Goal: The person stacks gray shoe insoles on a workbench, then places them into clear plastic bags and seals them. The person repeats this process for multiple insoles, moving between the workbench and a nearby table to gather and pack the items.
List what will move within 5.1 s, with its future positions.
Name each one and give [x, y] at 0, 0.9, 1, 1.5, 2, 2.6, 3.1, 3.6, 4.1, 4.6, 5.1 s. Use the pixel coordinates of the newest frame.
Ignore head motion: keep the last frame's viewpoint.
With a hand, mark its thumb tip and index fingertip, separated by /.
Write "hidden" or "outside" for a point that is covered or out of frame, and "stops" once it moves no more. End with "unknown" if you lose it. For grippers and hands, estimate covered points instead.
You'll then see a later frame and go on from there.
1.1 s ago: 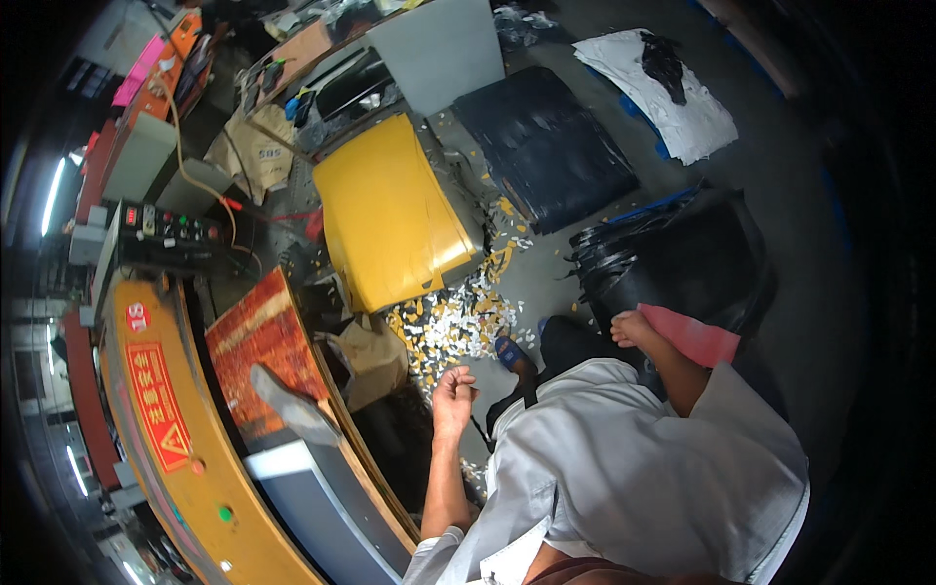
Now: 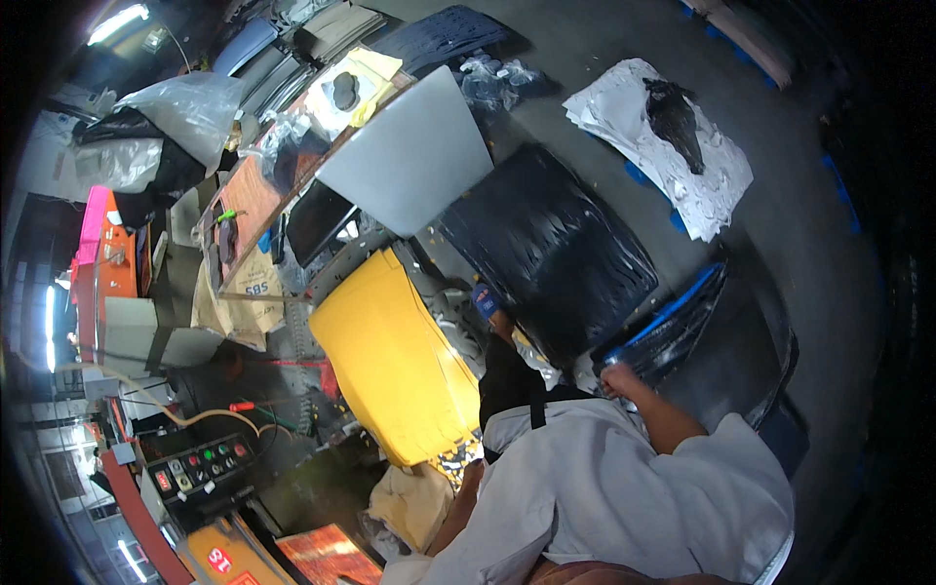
left hand: [482, 459]/[486, 458] [426, 97]/[427, 96] [423, 80]/[418, 76] [394, 87]/[371, 80] stops
right hand: [602, 375]/[603, 381] [622, 287]/[623, 294] [614, 244]/[616, 251] [544, 79]/[546, 83] [523, 93]/[524, 97] [546, 110]/[550, 115] [518, 132]/[533, 146] [516, 130]/[525, 143] [513, 135]/[523, 148] [511, 135]/[524, 148] [517, 118]/[522, 119]

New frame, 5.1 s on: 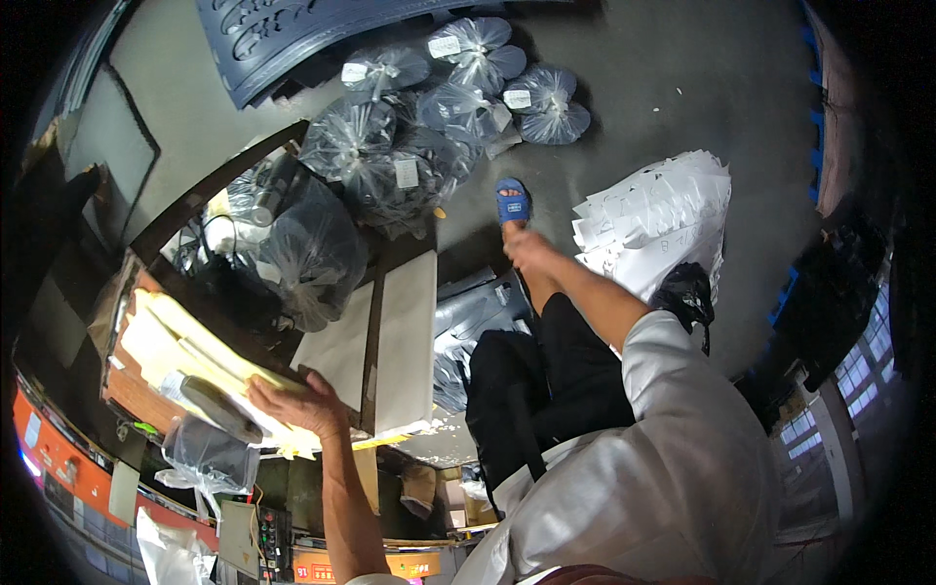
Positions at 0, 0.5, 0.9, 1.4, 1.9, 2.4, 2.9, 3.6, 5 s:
clear plastic bag of gray insoles with white label: [547, 105] [543, 106] [544, 109] [565, 119] [555, 110] [555, 110] [555, 110] hidden hidden
left hand: [299, 376]/[254, 375] [289, 394]/[244, 403] [288, 401]/[246, 407] [292, 404]/[250, 411] [294, 383]/[252, 388] [358, 421]/[309, 438] [587, 435]/[588, 430] [566, 450]/[564, 443] [495, 482]/[494, 479]
right hand: [500, 247]/[508, 253] [550, 104]/[560, 105] [564, 107]/[567, 112] [598, 110]/[598, 116] [608, 158]/[612, 159] [626, 276]/[626, 278] [635, 290]/[641, 286] [472, 402]/[478, 398] [417, 481]/[418, 480]

